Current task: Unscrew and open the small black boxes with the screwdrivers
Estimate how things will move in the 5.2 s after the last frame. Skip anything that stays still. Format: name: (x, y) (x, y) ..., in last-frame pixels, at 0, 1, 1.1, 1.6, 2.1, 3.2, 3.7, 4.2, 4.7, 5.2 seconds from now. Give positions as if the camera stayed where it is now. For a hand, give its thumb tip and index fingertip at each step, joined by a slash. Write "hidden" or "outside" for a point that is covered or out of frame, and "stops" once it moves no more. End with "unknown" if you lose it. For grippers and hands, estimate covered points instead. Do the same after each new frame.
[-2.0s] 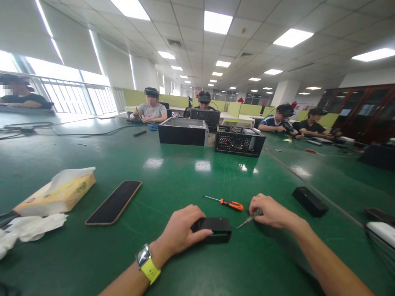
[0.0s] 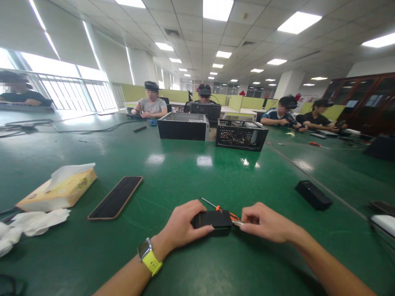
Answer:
small black box: (212, 222) (211, 223) (211, 222) (213, 222) (212, 223) (272, 179) (271, 179) (282, 169) stops
small black box: (314, 195) (314, 195) (314, 195) (314, 195) (314, 195) (314, 195) (314, 195) (314, 195) (284, 184) (217, 223)
clear tester screwdriver: (239, 224) (241, 237) (247, 231) (247, 231) (247, 231) (247, 231) (247, 231) (247, 231) (247, 231) (248, 219)
left hand: (212, 228)/(206, 217) (212, 231)/(206, 216) (212, 232)/(206, 216) (211, 233)/(203, 217) (207, 230)/(205, 216) (199, 205)/(197, 204) (201, 207)/(199, 206) (201, 208)/(200, 209) (202, 211)/(201, 208) (209, 233)/(209, 217)
right hand: (241, 228)/(248, 231) (248, 236)/(247, 226) (237, 227)/(238, 218) (220, 237)/(220, 216) (221, 238)/(218, 214) (271, 180)/(279, 181) (275, 178)/(282, 178) (272, 178)/(275, 171) (283, 186)/(284, 178) (223, 238)/(215, 207)

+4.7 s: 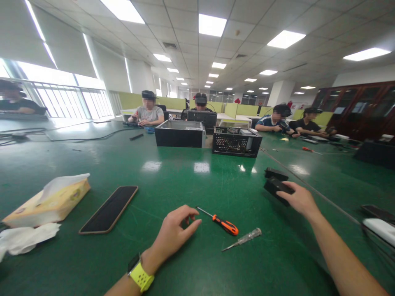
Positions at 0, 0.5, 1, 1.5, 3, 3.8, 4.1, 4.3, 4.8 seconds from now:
small black box: (279, 191) (213, 233) (208, 241) (208, 246) (209, 245) (209, 245) (208, 245) (209, 244) (212, 245)
orange and black screwdriver: (220, 222) (220, 222) (220, 222) (220, 212) (247, 209) (246, 210) (235, 205) (237, 208) (239, 206)
clear tester screwdriver: (244, 239) (245, 226) (246, 218) (249, 217) stops
left hand: (199, 220)/(198, 217) (206, 243)/(206, 226) (201, 250)/(203, 230) (201, 265)/(202, 233) (204, 255)/(205, 235) (203, 253)/(204, 234) (204, 252)/(204, 235) (207, 257)/(204, 236) (211, 259)/(203, 237)
right hand: (278, 192)/(280, 184) (220, 248)/(211, 216) (255, 221)/(252, 221) (225, 219)/(225, 216) (256, 197)/(252, 194) (255, 202)/(250, 198) (240, 199)/(237, 192) (237, 200)/(248, 199) (242, 199)/(250, 199)

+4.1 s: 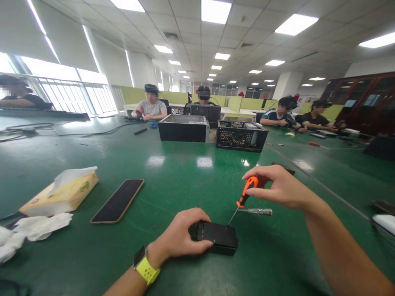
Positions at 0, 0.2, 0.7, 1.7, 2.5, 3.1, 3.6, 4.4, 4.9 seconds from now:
orange and black screwdriver: (243, 199) (246, 202) (248, 200) (248, 203) (243, 210) (241, 214) stops
left hand: (210, 244)/(210, 228) (213, 248)/(210, 228) (217, 250)/(210, 229) stops
right hand: (247, 193)/(245, 186) (245, 194)/(256, 193) (250, 193)/(257, 193) (256, 203)/(246, 191) (250, 203)/(246, 195) (246, 217)/(246, 203) (241, 214)/(260, 208) (247, 214)/(246, 205) (247, 213)/(251, 206)

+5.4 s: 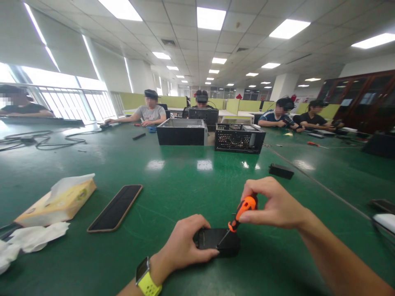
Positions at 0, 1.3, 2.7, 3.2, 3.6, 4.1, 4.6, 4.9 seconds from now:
orange and black screwdriver: (237, 220) (235, 217) (233, 213) (235, 214) (234, 215) (236, 218) (236, 218) (238, 193)
right hand: (239, 220)/(247, 210) (247, 215)/(234, 201) (238, 212)/(229, 195) (236, 211)/(231, 199) (240, 215)/(229, 198) (243, 216)/(232, 205) (246, 216)/(234, 203) (241, 187)/(239, 186)

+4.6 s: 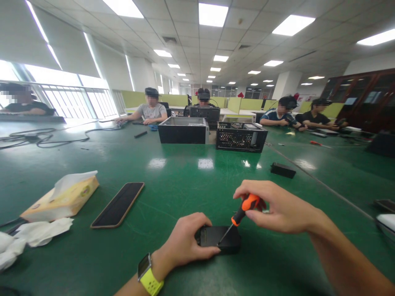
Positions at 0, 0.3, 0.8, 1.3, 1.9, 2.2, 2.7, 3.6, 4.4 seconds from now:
orange and black screwdriver: (238, 216) (240, 192) (232, 195) stops
clear tester screwdriver: hidden (256, 212) (256, 212) (255, 214) (260, 217) (260, 218) (260, 218) (259, 224) (250, 227)
left hand: (218, 253)/(211, 234) (218, 251)/(210, 233) (217, 250)/(212, 232) (218, 252)/(214, 230) (219, 247)/(215, 232) (218, 248)/(214, 232) (219, 248)/(214, 231) (218, 247)/(214, 232) (217, 243)/(214, 229)
right hand: (248, 214)/(236, 202) (243, 186)/(241, 184) (239, 199)/(236, 195) (263, 221)/(264, 216) (265, 214)/(268, 215) (265, 216)/(266, 214) (268, 216)/(269, 213) (266, 228)/(263, 226) (258, 235)/(255, 233)

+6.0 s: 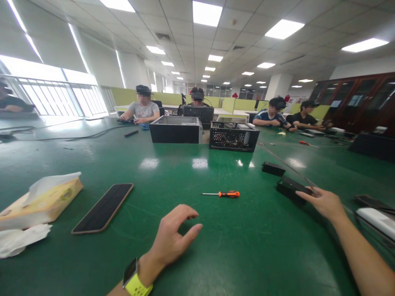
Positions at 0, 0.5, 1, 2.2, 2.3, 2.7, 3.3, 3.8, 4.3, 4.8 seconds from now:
small black box: (273, 169) (273, 169) (273, 169) (204, 226) (202, 226) (204, 229) stops
orange and black screwdriver: (224, 194) (224, 194) (224, 194) (224, 194) (224, 194) (224, 194) (238, 180) (243, 198) (242, 199) (237, 197)
clear tester screwdriver: (310, 188) (311, 189) hidden (216, 223) (219, 218) (224, 209) (233, 211) stops
left hand: (199, 223)/(198, 219) (200, 224)/(198, 221) (200, 226)/(199, 222) (205, 230)/(204, 212) (206, 233)/(205, 217) (205, 233)/(205, 220) stops

